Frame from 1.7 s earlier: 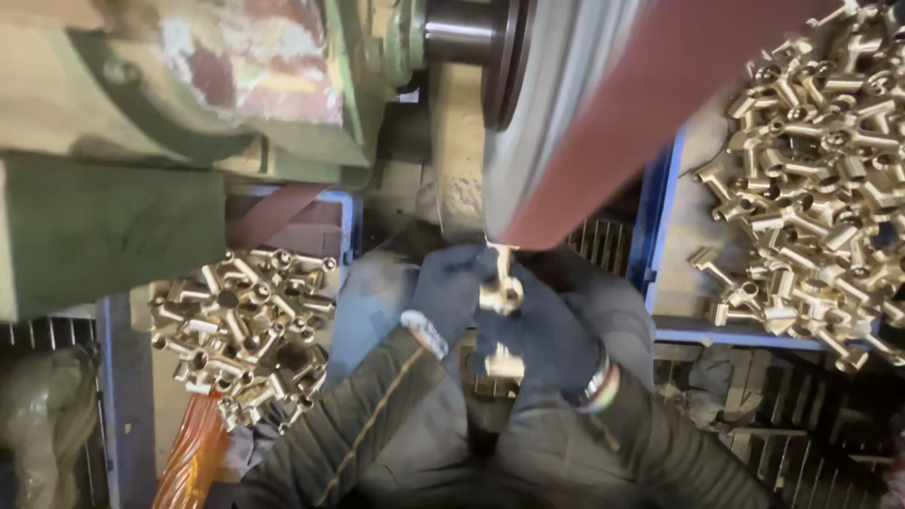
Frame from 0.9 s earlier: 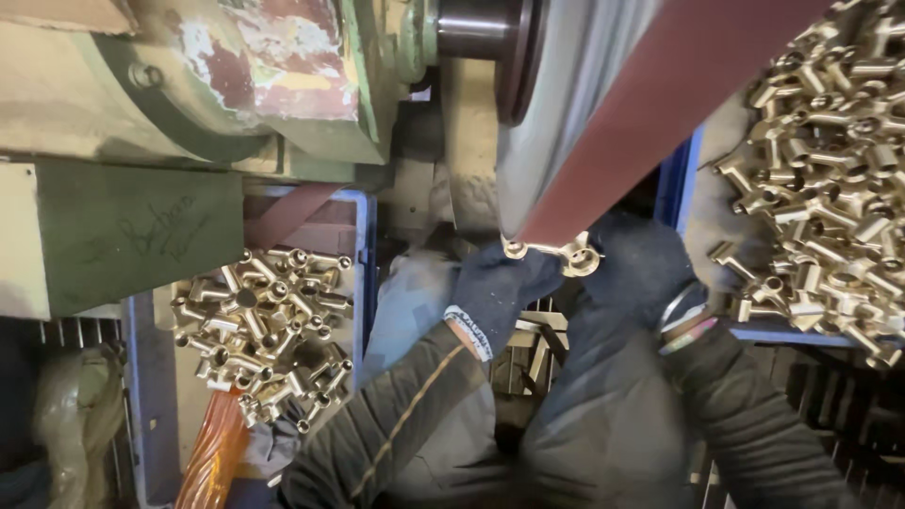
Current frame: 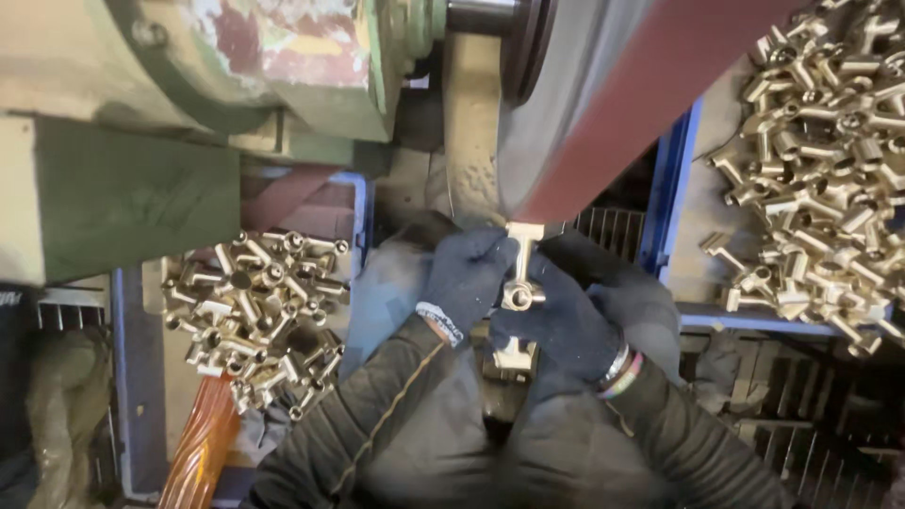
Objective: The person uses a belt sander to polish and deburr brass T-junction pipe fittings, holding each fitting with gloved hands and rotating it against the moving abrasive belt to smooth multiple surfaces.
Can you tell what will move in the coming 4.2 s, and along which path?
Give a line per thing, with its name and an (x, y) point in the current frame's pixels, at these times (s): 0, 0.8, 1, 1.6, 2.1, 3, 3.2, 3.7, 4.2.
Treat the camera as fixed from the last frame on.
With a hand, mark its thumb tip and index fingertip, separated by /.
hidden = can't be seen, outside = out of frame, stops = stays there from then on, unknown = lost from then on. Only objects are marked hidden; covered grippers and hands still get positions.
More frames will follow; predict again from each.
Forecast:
brass T-junction pipe fitting: (520, 296) (522, 288) (515, 286) (533, 354) (569, 247) (529, 406) (514, 442) (532, 289) (517, 249)
left hand: (508, 255)/(516, 257) (509, 250)/(516, 235) (503, 239)/(511, 245) (519, 344)/(535, 305) (531, 246)/(538, 239) (474, 416)/(490, 366) (504, 423)/(532, 383) (527, 262)/(525, 253) (501, 235)/(517, 237)
right hand: (502, 322)/(491, 262) (485, 321)/(485, 272) (496, 312)/(485, 275) (504, 378)/(518, 308) (580, 260)/(574, 214) (510, 444)/(517, 372) (514, 467)/(513, 404) (500, 312)/(495, 280) (503, 260)/(488, 249)

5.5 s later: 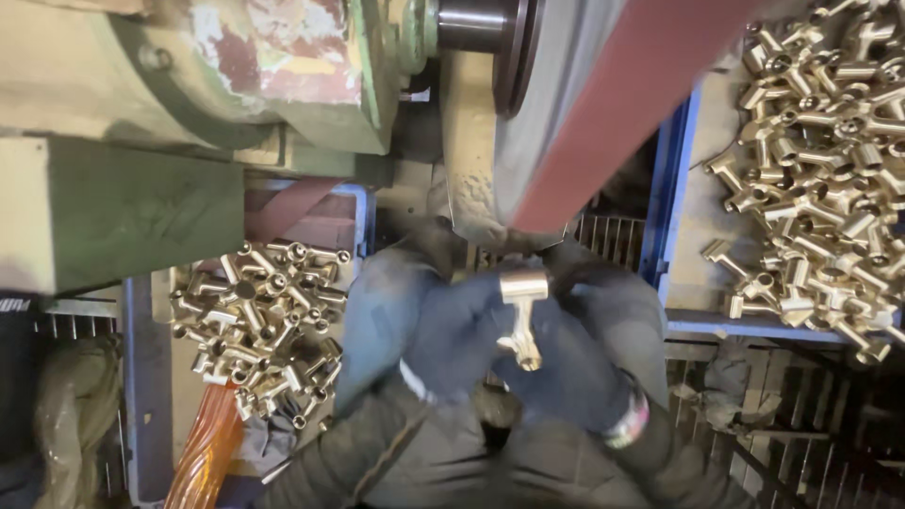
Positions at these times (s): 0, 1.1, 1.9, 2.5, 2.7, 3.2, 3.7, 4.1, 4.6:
brass T-junction pipe fitting: (523, 336) (564, 300) (516, 272) (514, 297) (508, 306) (517, 315) (566, 297) (561, 245) (266, 394)
left hand: (507, 310)/(522, 288) (528, 299)/(535, 284) (493, 254)/(506, 261) (501, 261)/(512, 247) (496, 259)/(505, 265) (511, 269)/(520, 262) (535, 295)/(544, 287) (531, 244)/(541, 233) (344, 345)/(333, 309)
right hand: (498, 359)/(492, 317) (567, 322)/(562, 253) (504, 290)/(493, 272) (482, 323)/(481, 284) (490, 332)/(478, 283) (493, 347)/(487, 295) (563, 319)/(572, 263) (569, 244)/(562, 210) (549, 391)/(584, 327)

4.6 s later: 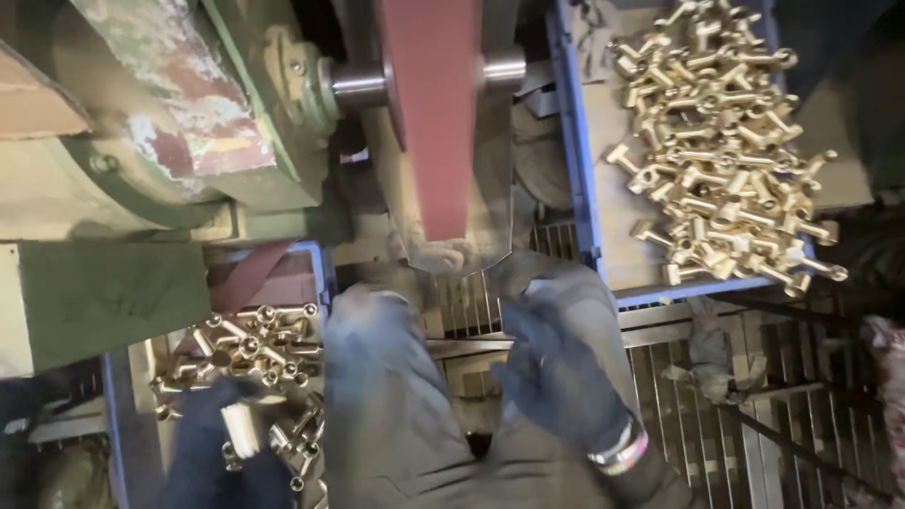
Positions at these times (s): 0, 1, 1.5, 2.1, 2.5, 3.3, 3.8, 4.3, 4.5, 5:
brass T-junction pipe fitting: (641, 178) (672, 165) (508, 455) (463, 297) (462, 303) (454, 309) (452, 292) (498, 336) (498, 278) (497, 258)
left hand: (312, 373)/(296, 342) (363, 416)/(350, 382) (479, 472)/(488, 431) (446, 282)/(448, 257) (441, 264)/(448, 272) (431, 272)/(437, 268) (434, 263)/(445, 261) (465, 341)/(468, 318) (460, 285)/(466, 274) (468, 274)/(476, 264)
right hand: (493, 365)/(506, 300) (669, 165)/(694, 156) (501, 493)/(494, 433) (449, 330)/(441, 291) (441, 323)/(428, 284) (432, 336)/(416, 291) (433, 313)/(424, 285) (478, 351)/(480, 303) (500, 290)/(489, 245) (504, 273)/(493, 239)

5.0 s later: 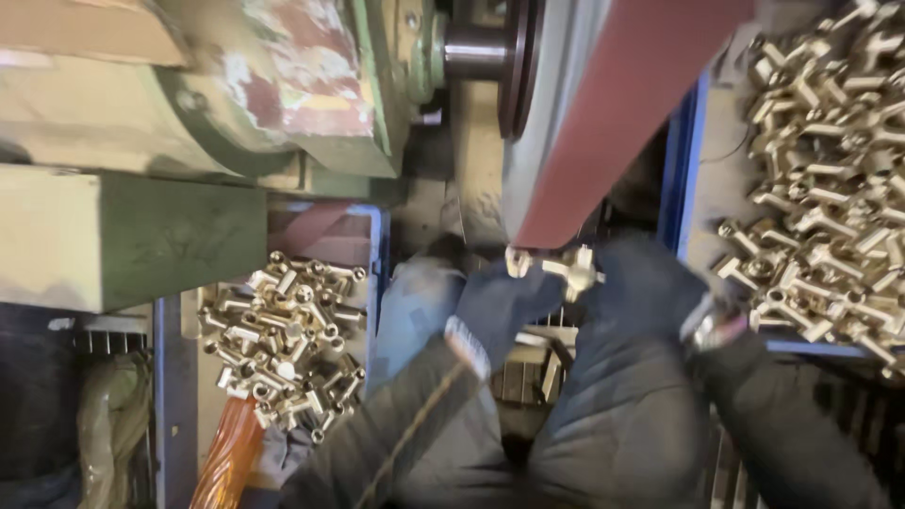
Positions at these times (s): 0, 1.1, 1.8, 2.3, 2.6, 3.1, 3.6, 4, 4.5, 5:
brass T-junction pipe fitting: (575, 273) (525, 285) (516, 296) (535, 369) (567, 349) (572, 267) (564, 449) (530, 453) (529, 318) (527, 288)
left hand: (547, 289)/(556, 279) (509, 259)/(523, 268) (499, 267)/(510, 265) (518, 358)/(530, 331) (541, 335)/(545, 322) (535, 259)/(549, 250) (465, 470)/(467, 411) (508, 436)/(525, 409) (516, 286)/(521, 271) (508, 270)/(520, 272)
right hand: (583, 294)/(578, 254) (503, 305)/(486, 286) (492, 321)/(480, 305) (505, 395)/(516, 338) (572, 370)/(587, 306) (573, 270)/(571, 248) (539, 457)/(561, 389) (503, 482)/(511, 415) (501, 352)/(500, 301) (503, 340)/(498, 306)

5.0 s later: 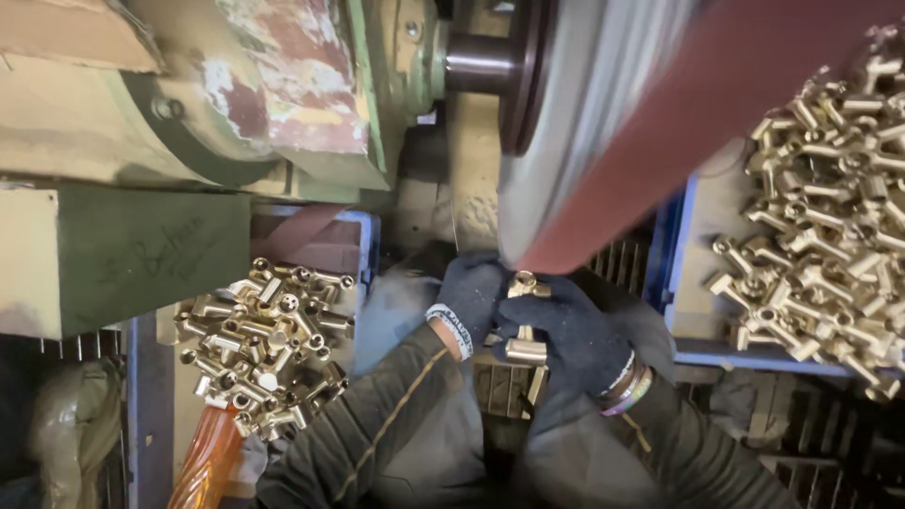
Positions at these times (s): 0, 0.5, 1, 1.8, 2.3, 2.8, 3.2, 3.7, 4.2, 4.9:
brass T-junction pipe fitting: (526, 290) (520, 330) (519, 278) (568, 283) (561, 320) (517, 335) (517, 284) (513, 319) (511, 280) (560, 383)
left hand: (505, 269)/(517, 272) (507, 289)/(517, 279) (494, 255)/(513, 252) (531, 280)/(544, 276) (534, 322)/(533, 314) (510, 292)/(520, 277) (493, 259)/(505, 262) (500, 297)/(509, 274) (493, 265)/(500, 265) (536, 365)/(537, 346)
right hand: (501, 346)/(498, 311) (493, 365)/(485, 307) (493, 334)/(484, 309) (581, 295)/(566, 248) (576, 344)/(562, 284) (494, 358)/(486, 303) (498, 324)/(489, 298) (482, 351)/(478, 309) (495, 296)/(488, 297) (560, 401)/(584, 345)

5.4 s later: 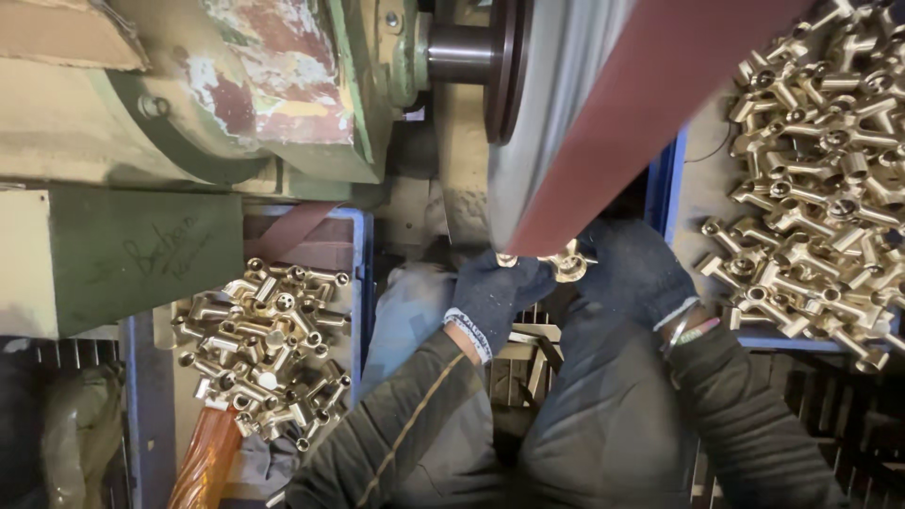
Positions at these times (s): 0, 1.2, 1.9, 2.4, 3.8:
brass T-junction pipe fitting: (566, 263) (432, 501) hidden hidden hidden
left hand: (531, 258)/(538, 248) outside/(410, 461) (317, 443)/(305, 417) (423, 402)/(419, 369) outside
right hand: (573, 270)/(568, 242) (510, 468)/(493, 437) (495, 459)/(483, 428) (728, 341)/(756, 315) (544, 485)/(508, 465)

